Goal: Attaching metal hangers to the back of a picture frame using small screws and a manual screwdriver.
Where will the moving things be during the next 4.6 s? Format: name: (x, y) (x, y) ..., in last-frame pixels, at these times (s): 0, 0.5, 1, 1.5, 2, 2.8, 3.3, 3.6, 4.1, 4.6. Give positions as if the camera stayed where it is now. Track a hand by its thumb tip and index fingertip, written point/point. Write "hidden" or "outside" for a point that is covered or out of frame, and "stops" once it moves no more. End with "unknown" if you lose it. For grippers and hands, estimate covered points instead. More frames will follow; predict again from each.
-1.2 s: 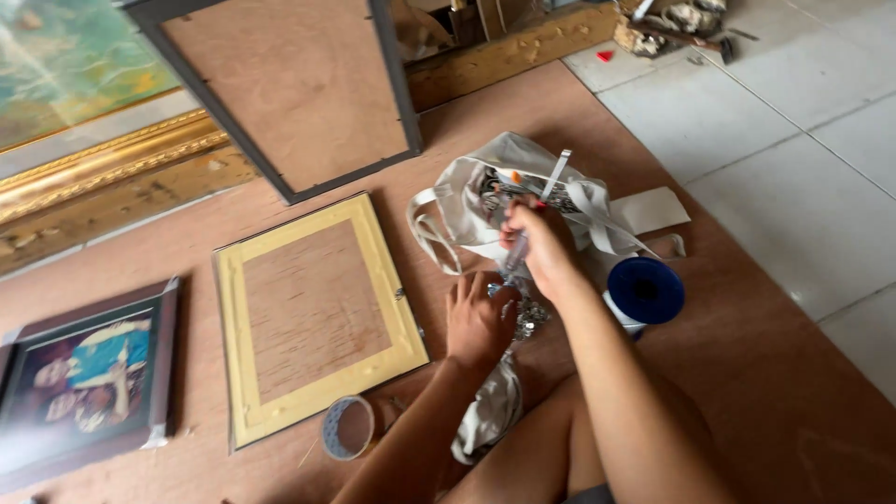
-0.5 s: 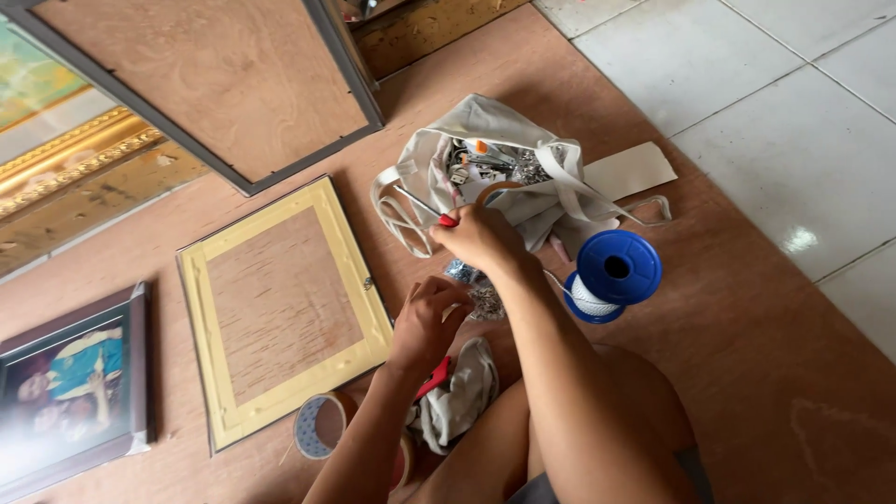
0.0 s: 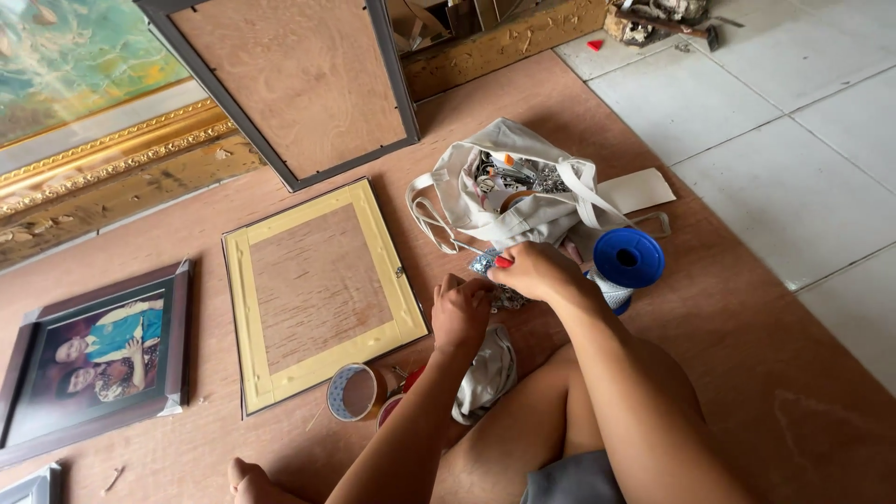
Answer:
red-collared screwdriver: (501, 262) (490, 271) (518, 254) (499, 264) (500, 260) (496, 258) (495, 251) (493, 253) (451, 261) (377, 313)
small metal hanger: hidden hidden hidden hidden hidden hidden hidden hidden (413, 301) (325, 339)
left hand: (489, 295)/(490, 290) (466, 299)/(470, 265) (495, 315)/(491, 312) (486, 295)/(489, 295) (487, 296)/(486, 293) (491, 304)/(491, 301) (458, 291)/(459, 294) (466, 283)/(480, 299) (403, 290)/(424, 273) (277, 316)/(326, 308)
right hand: (484, 265)/(514, 279) (498, 293)/(507, 287) (515, 282)/(519, 268) (510, 294)/(508, 280) (510, 284)/(508, 271) (499, 281)/(504, 273) (496, 270)/(497, 267) (495, 270)/(497, 268) (438, 275)/(448, 279) (346, 329)/(354, 322)

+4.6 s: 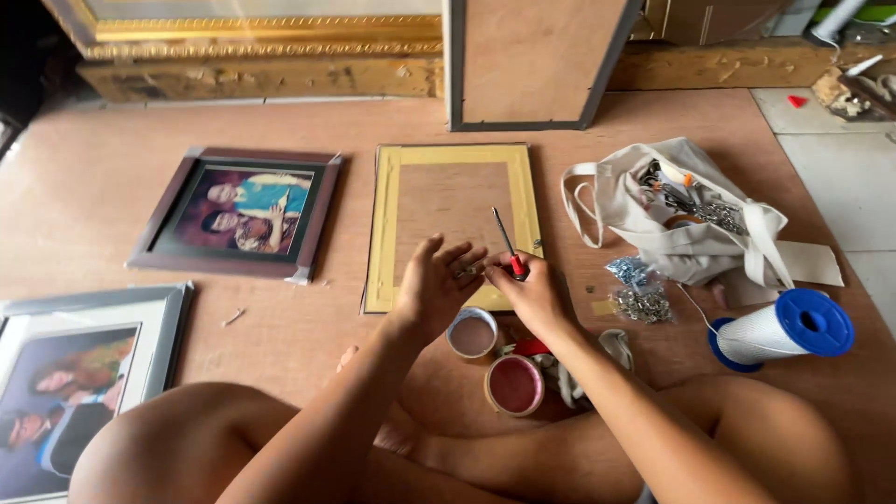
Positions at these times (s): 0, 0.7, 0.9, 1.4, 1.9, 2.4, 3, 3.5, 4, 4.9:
small metal hanger: (466, 272) (476, 271) (478, 271) (485, 270) (478, 276) (476, 265) (474, 267) (475, 270) (475, 272) hidden
left hand: (438, 235)/(469, 244) (461, 250)/(488, 254) (459, 256)/(468, 259) (487, 288)/(489, 295) (474, 278)/(476, 272) (472, 269)/(474, 267) (469, 269)/(470, 269) (474, 272)/(470, 279) (471, 276)/(471, 278) (465, 269)/(462, 275)
right hand: (484, 270)/(488, 266) (472, 284)/(474, 280) (481, 274)/(481, 277) (486, 268)/(488, 263) (479, 279)/(484, 272) (473, 268)/(481, 262) (476, 264)/(481, 273) (477, 270)/(481, 276) (484, 280)/(480, 274) (475, 271)/(469, 263)

